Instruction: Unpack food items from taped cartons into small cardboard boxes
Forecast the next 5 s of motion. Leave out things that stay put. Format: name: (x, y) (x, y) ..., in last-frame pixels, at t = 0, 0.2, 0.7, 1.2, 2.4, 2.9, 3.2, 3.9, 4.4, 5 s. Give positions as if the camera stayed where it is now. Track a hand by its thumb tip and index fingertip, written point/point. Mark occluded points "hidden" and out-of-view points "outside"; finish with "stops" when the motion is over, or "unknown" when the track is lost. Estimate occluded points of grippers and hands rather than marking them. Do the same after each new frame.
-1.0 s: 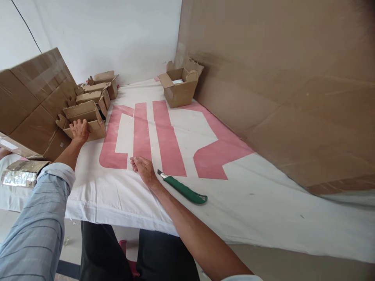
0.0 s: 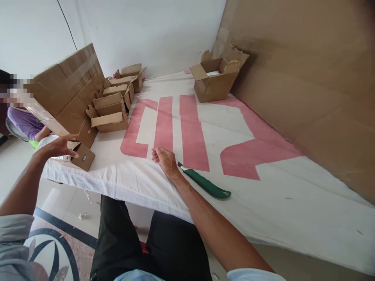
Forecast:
small taped cardboard carton: (75, 154) (75, 154) (77, 153) (108, 159) (119, 164) (131, 164) (131, 166) (134, 172) (125, 178) (124, 176)
green utility knife: (205, 183) (205, 183) (205, 183) (205, 183) (205, 183) (205, 183) (205, 183) (205, 183) (193, 175) (208, 180)
left hand: (81, 147)/(78, 137) (73, 166)/(80, 144) (75, 161)/(85, 140) (127, 161)/(126, 141) (98, 165)/(98, 160) (109, 168)/(112, 160) (107, 170)/(113, 162) (107, 185)/(111, 171) (107, 186)/(110, 173) (106, 183)/(110, 167)
right hand: (156, 146)/(152, 152) (156, 148)/(152, 152) (156, 147)/(152, 152) (152, 147)/(150, 153) (145, 158)/(144, 160) (156, 159)/(155, 162) (158, 163)/(158, 164) (172, 170)/(174, 169) (191, 174)/(192, 174) (198, 170)/(203, 169)

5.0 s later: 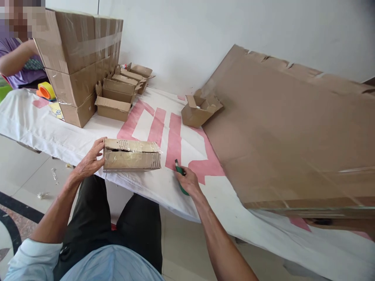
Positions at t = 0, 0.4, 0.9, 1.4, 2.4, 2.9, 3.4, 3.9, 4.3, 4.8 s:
green utility knife: (181, 176) (177, 170) (188, 164) (147, 154) (132, 146) (152, 149) (198, 153) (177, 167) (187, 174) (187, 174)
left hand: (108, 159)/(115, 145) (112, 154)/(114, 144) (112, 155)/(115, 144) (109, 159)/(116, 146) (109, 157)/(116, 144) (111, 158)/(121, 145) (115, 154)/(119, 139) (119, 154)/(119, 133) (113, 159)/(112, 126) (110, 160)/(109, 128)
right hand: (175, 169)/(176, 169) (175, 173)/(175, 166) (189, 163)/(183, 168) (146, 155)/(138, 155) (131, 147)/(136, 148) (154, 151)/(157, 151) (193, 152)/(188, 155) (173, 167)/(171, 164) (161, 157)/(147, 154) (151, 156)/(149, 145)

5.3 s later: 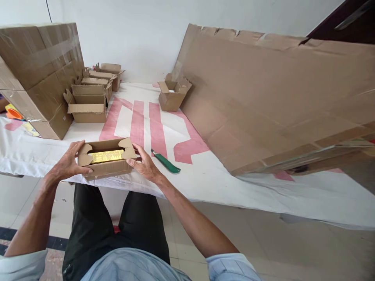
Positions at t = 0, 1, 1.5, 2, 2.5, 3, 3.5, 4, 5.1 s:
small taped cardboard carton: (108, 158) (107, 157) (104, 157) (103, 157) (102, 158) (102, 158) (100, 159) (99, 159) (103, 168)
yellow snack box: (107, 156) (107, 156) (107, 156) (107, 156) (107, 156) (107, 156) (105, 158) (105, 156) (106, 142)
left hand: (92, 169)/(87, 140) (97, 156)/(95, 154) (92, 154)/(84, 149) (75, 153)/(77, 151) (79, 157)/(79, 152) (85, 160)/(79, 153) (89, 165)/(80, 151) (97, 168)/(82, 147) (89, 156)/(71, 134)
right hand: (125, 158)/(127, 143) (122, 154)/(126, 138) (121, 152)/(127, 132) (125, 145)/(122, 131) (125, 144)/(122, 133) (134, 145)/(137, 145) (119, 156)/(117, 154) (115, 158)/(115, 155) (112, 130)/(112, 121)

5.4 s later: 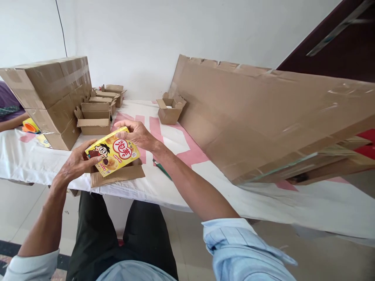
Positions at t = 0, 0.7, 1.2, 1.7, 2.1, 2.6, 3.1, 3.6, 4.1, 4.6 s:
small taped cardboard carton: (116, 172) (116, 172) (116, 172) (116, 172) (116, 172) (116, 172) (116, 172) (111, 161) (113, 161) (110, 165)
yellow snack box: (112, 151) (104, 135) (103, 132) (104, 132) (103, 132) (102, 128) (104, 128) (63, 116) (71, 117) (93, 136)
left hand: (103, 158)/(100, 141) (101, 145)/(93, 142) (103, 145)/(100, 139) (102, 144)/(100, 141) (103, 144)/(100, 142) (102, 141)/(99, 137) (103, 145)/(98, 135) (71, 136)/(62, 131) (73, 132)/(60, 123) (84, 139)/(88, 132)

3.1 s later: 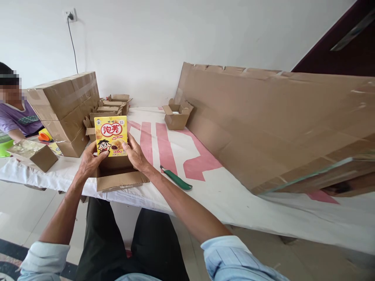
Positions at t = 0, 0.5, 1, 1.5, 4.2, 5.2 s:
small taped cardboard carton: (118, 170) (118, 167) (120, 167) (118, 171) (122, 168) (112, 137)
yellow snack box: (111, 136) (74, 126) (82, 126) (101, 143) (115, 132) hidden
left hand: (110, 152)/(105, 142) (81, 144)/(73, 139) (83, 140)/(72, 132) (92, 146)/(96, 139) (111, 132)/(107, 132) (105, 152)/(107, 153)
right hand: (120, 140)/(117, 129) (134, 160)/(134, 151) (144, 150)/(144, 156) (142, 158)/(147, 166) (145, 158)/(148, 166) unknown

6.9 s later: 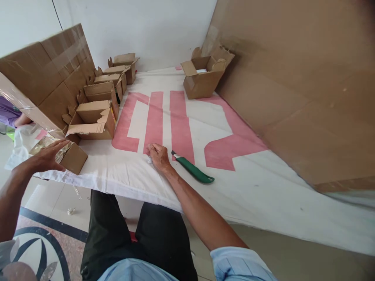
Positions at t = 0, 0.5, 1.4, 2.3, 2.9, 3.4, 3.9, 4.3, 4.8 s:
small cardboard carton covered in shiny tape: (63, 155) (66, 153) (115, 158) (100, 166) (106, 171) (107, 171) (93, 177) (102, 173) (102, 174)
left hand: (63, 166)/(70, 143) (63, 163)/(72, 141) (110, 154)/(107, 143) (91, 157)/(87, 148) (93, 163)/(91, 153) (95, 164)/(96, 152) (95, 163)/(95, 150) (91, 166)/(93, 155) (90, 165)/(94, 152)
right hand: (147, 144)/(150, 153) (147, 143)/(151, 153) (148, 145)/(147, 152) (142, 144)/(137, 144) (140, 144)/(135, 139) (136, 147)/(135, 140) (144, 147)/(144, 139) (136, 155)/(137, 144) (136, 154)/(135, 143)

